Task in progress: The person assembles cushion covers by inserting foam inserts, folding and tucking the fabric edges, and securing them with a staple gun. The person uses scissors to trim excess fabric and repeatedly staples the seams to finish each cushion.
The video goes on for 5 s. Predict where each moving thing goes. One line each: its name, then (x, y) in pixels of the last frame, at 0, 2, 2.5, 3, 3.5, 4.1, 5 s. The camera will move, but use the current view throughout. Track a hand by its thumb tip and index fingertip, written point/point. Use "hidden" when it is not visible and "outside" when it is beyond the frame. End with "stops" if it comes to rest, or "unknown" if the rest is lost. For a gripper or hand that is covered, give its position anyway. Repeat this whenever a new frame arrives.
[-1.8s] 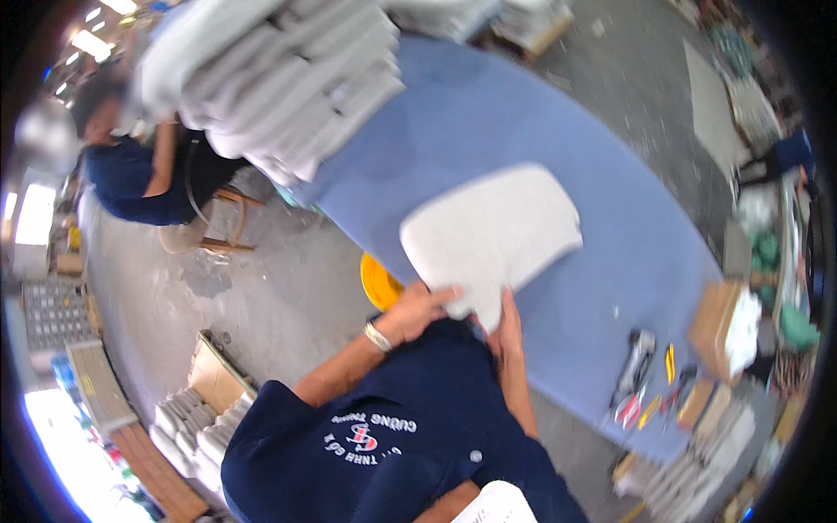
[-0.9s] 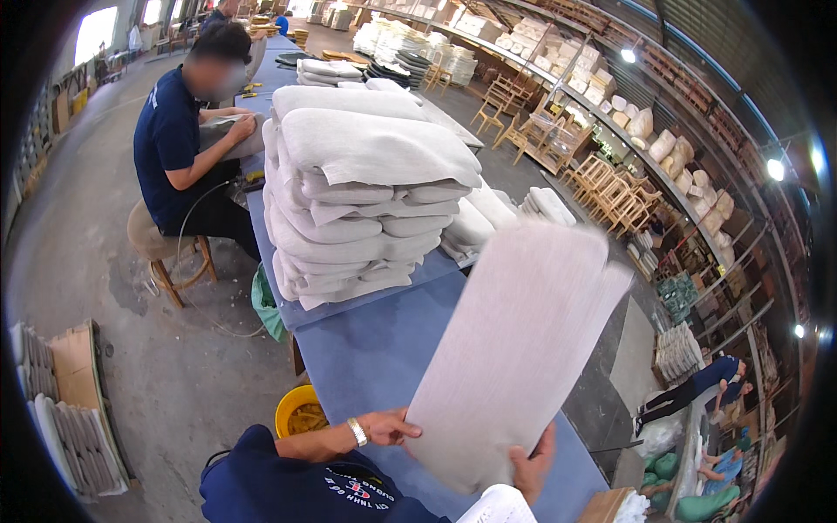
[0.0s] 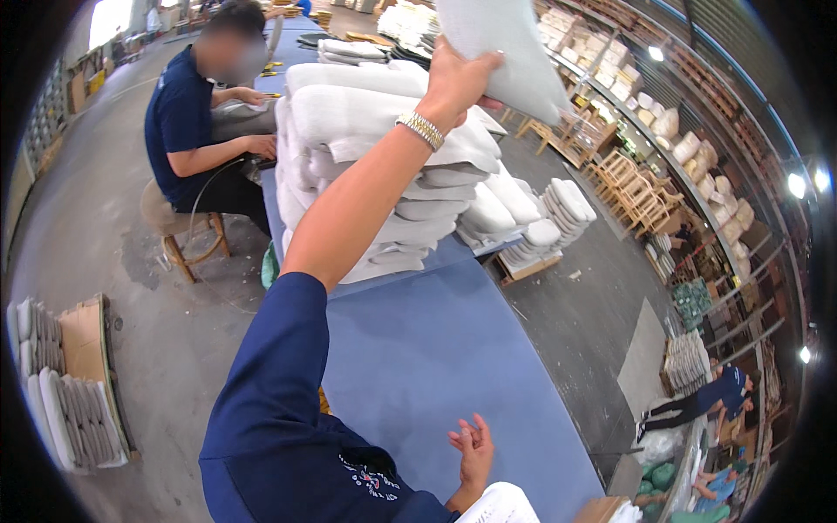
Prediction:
light grey fabric-covered cushion: (504, 46) (463, 117) stops
light grey cushion with loose open cover: (487, 209) (487, 209) (487, 209) (487, 209) (487, 200) (588, 321) (539, 453)
left hand: (502, 57)/(468, 39) (411, 397)/(596, 299) (505, 303)/(508, 293) (472, 239)/(488, 217) (462, 224)/(477, 206) (570, 300)/(578, 272) (570, 435)/(581, 410)
right hand: (465, 430)/(475, 416) (414, 506)/(411, 508) (412, 521)/outside outside outside (421, 514)/(407, 515) unknown

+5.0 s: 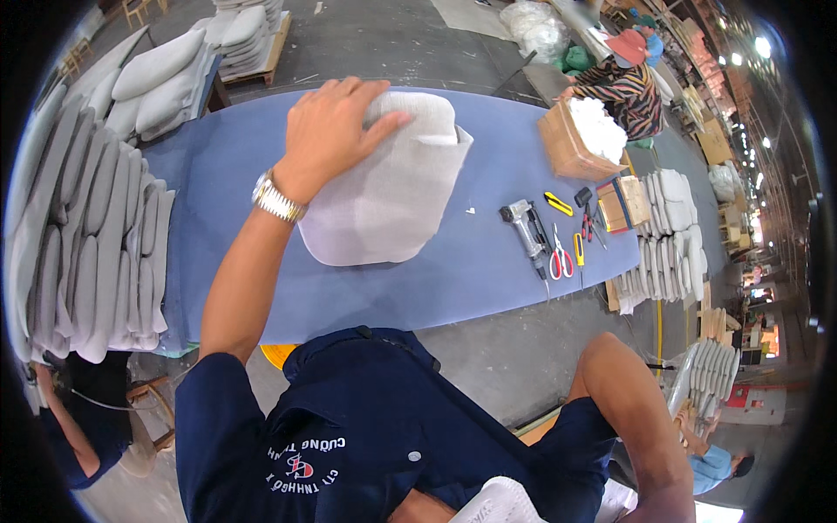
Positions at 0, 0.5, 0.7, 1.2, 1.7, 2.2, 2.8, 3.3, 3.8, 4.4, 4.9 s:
light grey cushion with loose open cover: (383, 180) (418, 169) (426, 165) (474, 169) (515, 163) (509, 166) (573, 227) (628, 248) (583, 230) (521, 187) (494, 204)
silver pneumatic staple gun: (526, 231) (526, 231) (526, 231) (526, 231) (523, 223) (528, 219) (546, 217) stops
left hand: (401, 118)/(382, 86) (452, 83)/(421, 81) (441, 76)/(411, 79) (430, 75)/(402, 79) (466, 87)/(447, 90) (434, 93)/(422, 103) (501, 152)/(478, 155) (607, 193)/(574, 204) (581, 167)/(573, 131) (505, 212)/(487, 132) (491, 235)/(455, 174)
right hand: outside outside (662, 495)/(659, 480) (707, 401)/(704, 396) (523, 233)/(530, 220) (513, 232)/(525, 218) (517, 204)/(521, 194) (584, 152)/(535, 150) (542, 103)/(501, 116) (460, 138)/(434, 152) (475, 185)/(460, 195)

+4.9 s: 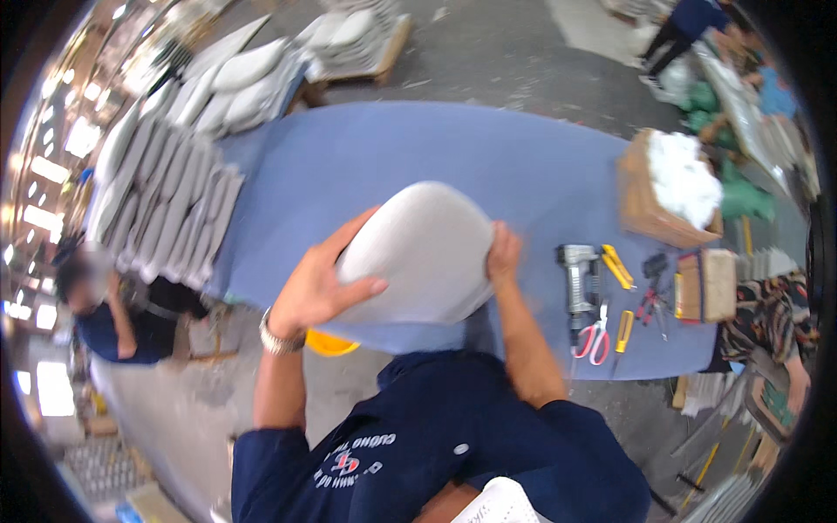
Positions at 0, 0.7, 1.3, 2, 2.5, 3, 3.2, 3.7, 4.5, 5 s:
light grey cushion with loose open cover: (418, 255) (496, 278) (502, 258) (539, 237) (537, 232) (542, 243) (519, 286) (478, 237) (515, 281) (474, 304)
left hand: (380, 290)/(369, 216) (457, 262)/(451, 207) (505, 274)/(488, 199) (533, 271)/(547, 223) (511, 261)/(527, 234) (534, 267)/(552, 249) (584, 254)/(595, 234) (476, 140)/(441, 171) (568, 234)/(525, 228) (552, 371)/(563, 304)
right hand: (495, 225)/(483, 233) (553, 176)/(548, 155) (501, 112)/(488, 145) (569, 98)/(547, 124) (559, 88)/(540, 115) (542, 101)/(525, 132) (510, 132)/(498, 160) (565, 178)/(552, 181) (575, 259)/(578, 265) (581, 324)/(570, 339)

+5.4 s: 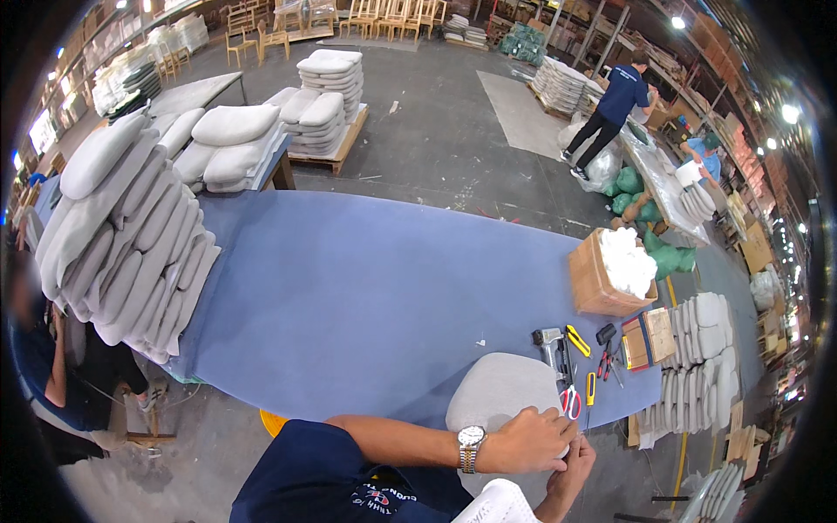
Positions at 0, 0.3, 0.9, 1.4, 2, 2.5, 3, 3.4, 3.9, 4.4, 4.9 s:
light grey cushion with loose open cover: (506, 399) (500, 390) (506, 404) (503, 398) (421, 352) (431, 346) (496, 342) (525, 351) (525, 374) (515, 370) (434, 359)
left hand: (560, 469)/(574, 423) (547, 451)/(560, 401) (526, 479)/(550, 434) (515, 455)/(539, 409) (432, 292)/(418, 300) (424, 319)/(420, 306) (495, 358)/(491, 293) (518, 375)/(510, 324) (482, 413)/(495, 371) (453, 403)/(465, 368) (449, 393)/(445, 363)
right hand: (581, 430)/(567, 442) (577, 408)/(565, 431) (581, 441)/(560, 450) (567, 411)/(552, 425) (449, 268)/(459, 300) (447, 292)/(451, 319) (555, 290)/(547, 318) (586, 306)/(578, 331) (611, 329)/(594, 347) (599, 339)/(582, 349) (454, 334)/(460, 333)

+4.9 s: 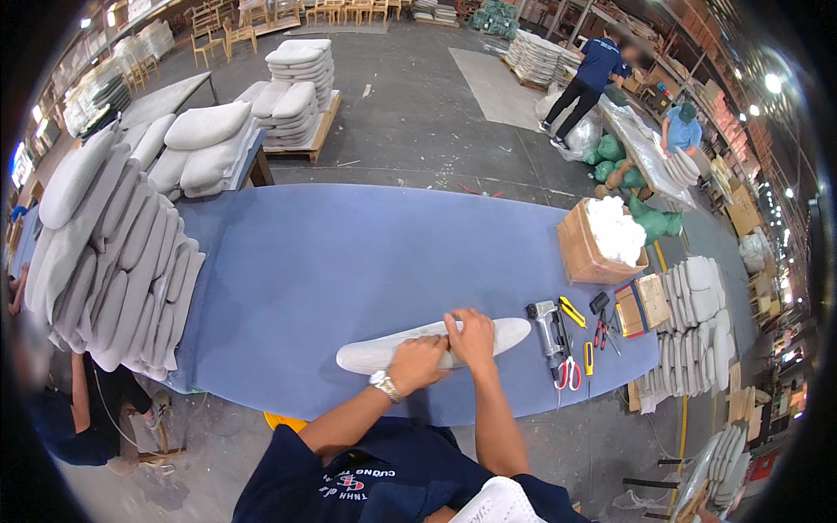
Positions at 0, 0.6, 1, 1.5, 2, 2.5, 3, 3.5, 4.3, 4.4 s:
light grey cushion with loose open cover: (432, 344) (427, 341) (423, 312) (471, 311) (495, 308) (502, 296) (507, 302) (475, 298) (455, 344) (461, 346)
left hand: (450, 376)/(443, 346) (367, 364)/(354, 342) (389, 320)/(366, 291) (503, 295)/(484, 265) (546, 264)/(535, 233) (546, 257)/(532, 208) (516, 310)/(507, 269) (465, 304)/(463, 251) (442, 350)/(423, 367) (453, 339)/(439, 360)
right hand: (450, 317)/(456, 315) (449, 296)/(452, 304) (517, 282)/(490, 287) (538, 225)/(512, 243) (548, 225)/(528, 232) (552, 217)/(530, 211) (561, 226)/(535, 223) (523, 215)/(500, 217) (496, 249)/(483, 256) (489, 261)/(484, 253)

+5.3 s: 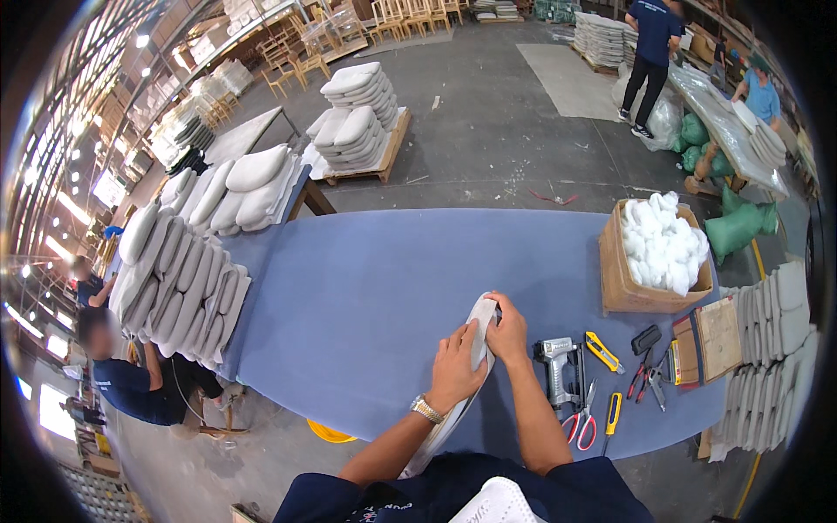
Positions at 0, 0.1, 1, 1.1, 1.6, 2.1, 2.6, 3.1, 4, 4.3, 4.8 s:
light grey cushion with loose open cover: (455, 386) (455, 388) (450, 394) (459, 392) (471, 376) (489, 363) (477, 348) (436, 345) (440, 358) (438, 361) (445, 345)
left hand: (481, 360)/(471, 321) (485, 358)/(475, 320) (473, 338)/(471, 333) (480, 325)/(477, 328) (477, 324)/(481, 315) (508, 286)/(518, 290) (505, 287)/(503, 295) (439, 288)/(434, 277) (449, 275)/(451, 276) (451, 281)/(455, 277) (461, 310)/(465, 298)
right hand: (487, 314)/(490, 296) (493, 311)/(495, 298) (495, 303)/(499, 300) (501, 298)/(504, 297) (500, 275)/(498, 275) (520, 296)/(519, 289) (506, 277)/(506, 280) (449, 266)/(447, 273) (461, 258)/(457, 265) (467, 259)/(462, 269) (479, 285)/(472, 296)

